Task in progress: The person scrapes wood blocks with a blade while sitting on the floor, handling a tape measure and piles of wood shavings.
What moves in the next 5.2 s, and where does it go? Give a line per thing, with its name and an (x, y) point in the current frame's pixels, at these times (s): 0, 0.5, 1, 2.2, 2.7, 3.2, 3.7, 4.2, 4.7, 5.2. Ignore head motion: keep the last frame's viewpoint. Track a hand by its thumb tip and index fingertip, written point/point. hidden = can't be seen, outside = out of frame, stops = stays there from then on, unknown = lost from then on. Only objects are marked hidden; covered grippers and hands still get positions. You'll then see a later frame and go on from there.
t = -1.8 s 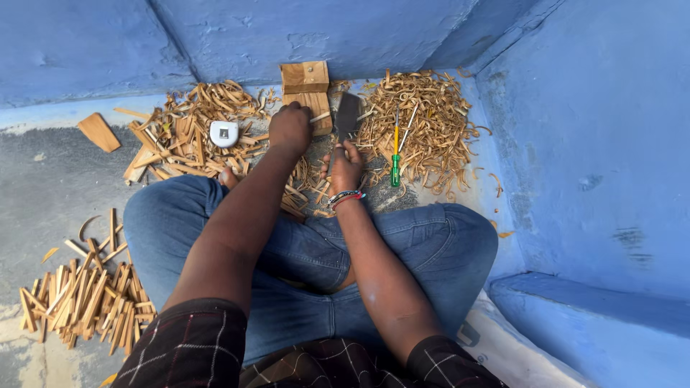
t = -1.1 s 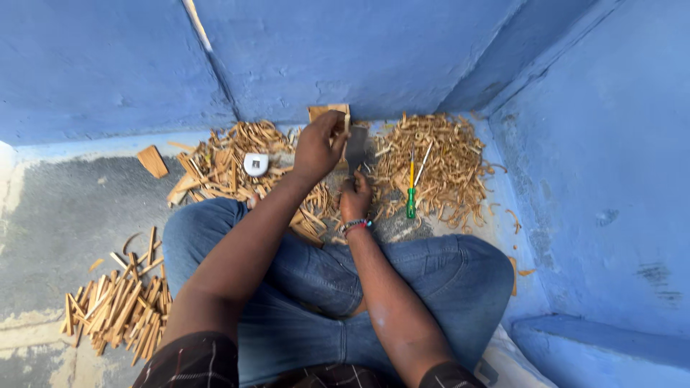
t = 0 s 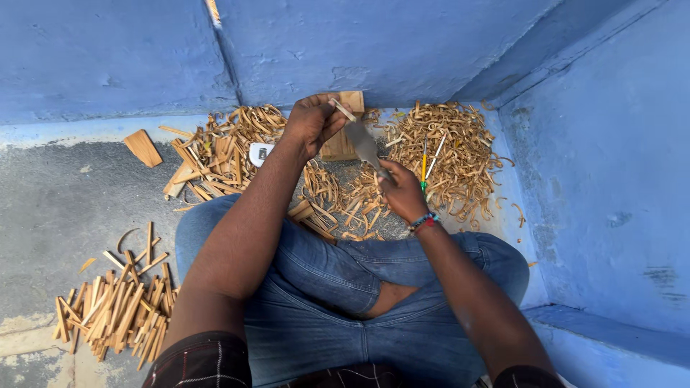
flat metal scraper blade: (368, 151) (369, 148) (370, 159) (355, 171) (351, 155) (372, 168) (352, 169) (347, 159) (353, 157) (359, 142)
thin pale wooden stick: (344, 110) (341, 128) (344, 131) (344, 128) (349, 128) (344, 133) (344, 125) (346, 126) (348, 126) (344, 134)
left hand: (332, 101)/(338, 101) (333, 142)/(339, 137) (342, 151)/(343, 144) (339, 150)/(343, 137) (340, 153)/(347, 126) (337, 153)/(345, 132) (338, 147)/(346, 133) (341, 149)/(346, 138) (349, 163)/(346, 145) (329, 156)/(329, 124)
right hand: (378, 179)/(378, 160) (373, 175)/(374, 164) (371, 177)/(372, 168) (358, 188)/(357, 181) (353, 167)/(351, 161) (370, 189)/(371, 182) (356, 185)/(355, 179) (350, 175)/(348, 169) (354, 173)/(352, 167) (356, 169)/(358, 161)

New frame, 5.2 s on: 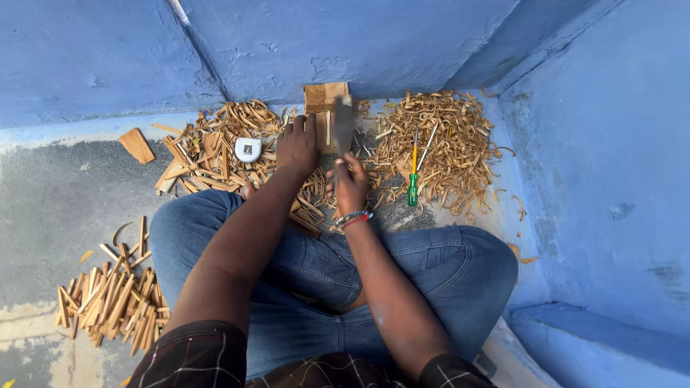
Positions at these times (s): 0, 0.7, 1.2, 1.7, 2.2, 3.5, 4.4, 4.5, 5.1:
flat metal scraper blade: (343, 135) (347, 164) (335, 169) (337, 159) (335, 143) (353, 154) (345, 159) stops
thin pale wooden stick: (328, 127) (326, 126) (324, 121) (323, 117) (327, 120) (347, 136) (350, 142) (349, 142) (342, 127)
left hand: (313, 150)/(312, 117) (320, 143)/(327, 132) (322, 144)/(324, 139) (324, 133)/(323, 129) (320, 145)/(327, 125) (343, 126)/(351, 117) (343, 130)/(346, 107) (343, 128)/(347, 107) (334, 117)/(342, 112)
right hand: (340, 162)/(343, 155) (345, 182)/(347, 177) (335, 191)/(337, 186) (338, 174)/(339, 169) (334, 158)/(334, 155) (351, 171)/(349, 168) (345, 176)/(345, 172) stops

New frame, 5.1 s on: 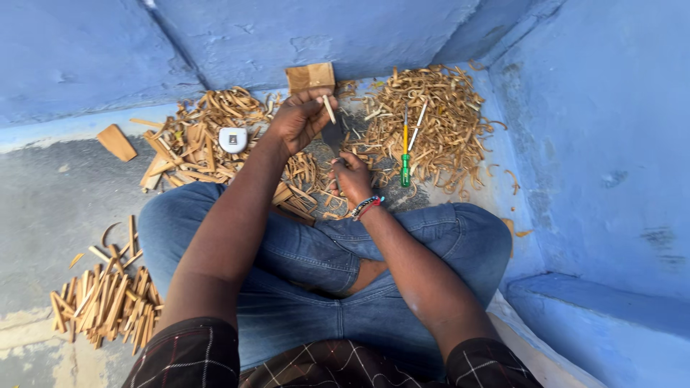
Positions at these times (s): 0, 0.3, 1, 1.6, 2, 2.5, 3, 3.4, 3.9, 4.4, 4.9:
flat metal scraper blade: (334, 142) (333, 136) (333, 138) (330, 135) (329, 136) (330, 137) (330, 137) (328, 137) (327, 135) (330, 137) (347, 133)
thin pale wooden stick: (329, 109) (291, 103) hidden hidden hidden hidden hidden hidden hidden hidden hidden
thin tan wooden stick: hidden hidden hidden hidden hidden (297, 77) (307, 90) (304, 81) (313, 88) (319, 115) (307, 122)
left hand: (320, 98)/(327, 93) (290, 105)/(295, 102) (164, 177)/(146, 164) (215, 152)/(208, 146) (206, 107)/(209, 105) (288, 70)/(284, 65) (304, 85)/(300, 67) (309, 81)/(309, 71) (305, 80)/(308, 74) (318, 110)/(318, 91) (303, 113)/(302, 99)

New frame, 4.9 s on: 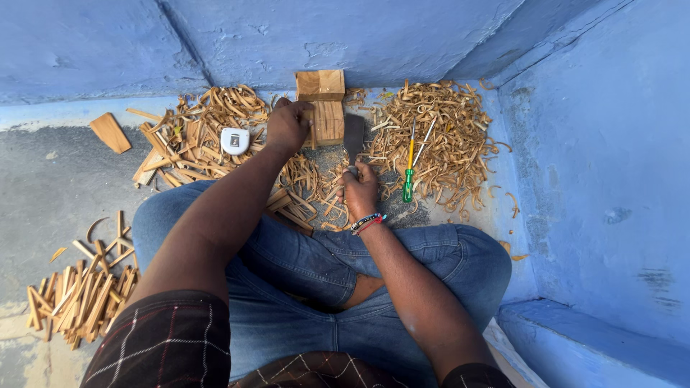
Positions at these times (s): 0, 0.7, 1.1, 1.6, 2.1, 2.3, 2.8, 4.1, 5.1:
flat metal scraper blade: (353, 144) (351, 145) (349, 144) (346, 164) (329, 172) (332, 169) (331, 156) (365, 122) (347, 151)
thin tan wooden stick: (313, 130) (323, 120) (322, 114) (324, 118) (321, 118) (321, 116) (320, 107) hidden (321, 109)
left hand: (309, 120)/(310, 106) (312, 142)/(316, 132) (316, 136)/(318, 128) (312, 137)/(322, 125) (312, 152)/(320, 127) (322, 160)/(324, 133) (327, 144)/(327, 118) (319, 133)/(316, 90) (315, 136)/(328, 116)
right hand: (345, 170)/(351, 162) (341, 169)/(348, 161) (339, 171)/(348, 162) (337, 196)/(354, 172) (326, 198)/(336, 175) (325, 196)/(335, 173) (322, 179)/(331, 158) (349, 154)/(365, 135) (345, 175)/(352, 160)

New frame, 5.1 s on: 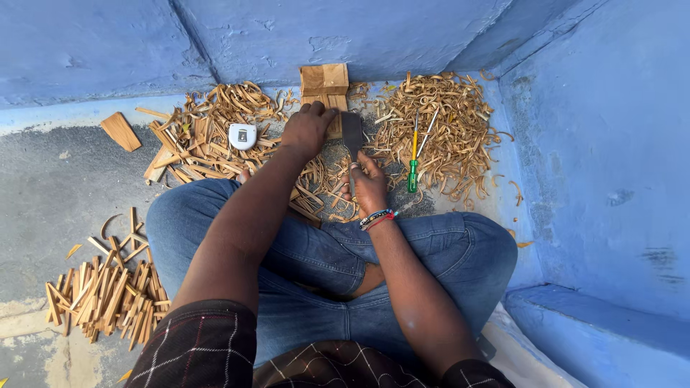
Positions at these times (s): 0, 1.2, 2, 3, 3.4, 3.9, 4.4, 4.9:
flat metal scraper blade: (354, 143) (336, 161) (336, 153) (333, 140) (338, 122) (340, 133) (404, 97) (361, 126)
left hand: (322, 130)/(334, 110) (321, 136)/(331, 114) (329, 141)/(334, 113) (335, 136)/(341, 111) (334, 125)/(341, 100) (331, 135)/(346, 101) (332, 133)/(332, 108) (333, 128)/(341, 115)
right hand: (352, 167)/(358, 153) (335, 185)/(341, 169) (334, 163)/(336, 150) (335, 158)/(338, 145) (337, 145)/(337, 133) (338, 145)/(338, 134) (394, 127)/(405, 107) (365, 150)/(368, 137)

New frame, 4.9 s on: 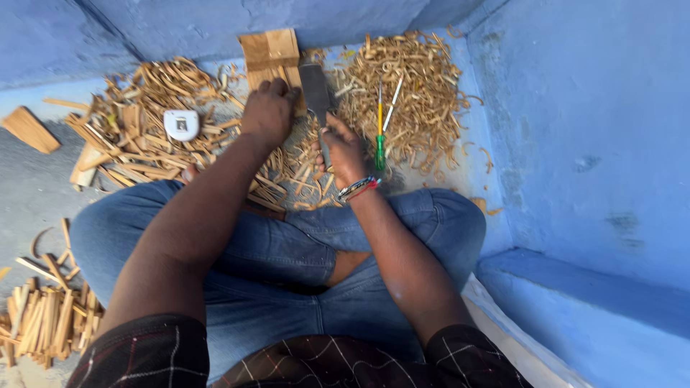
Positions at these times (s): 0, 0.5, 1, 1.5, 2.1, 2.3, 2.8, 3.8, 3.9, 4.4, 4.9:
flat metal scraper blade: (318, 103) (311, 121) (310, 133) (307, 145) (303, 148) (302, 146) (303, 147) (313, 138) (311, 139) (303, 148) (299, 148)
right hand: (325, 132)/(327, 115) (316, 145)/(317, 131) (315, 158)/(318, 141) (313, 172)/(314, 155) (312, 174)/(313, 157) (311, 173)/(312, 156) (311, 173)/(312, 157) (317, 160)/(319, 145) (316, 163)/(317, 147) (311, 170)/(311, 154) (307, 173)/(307, 156)

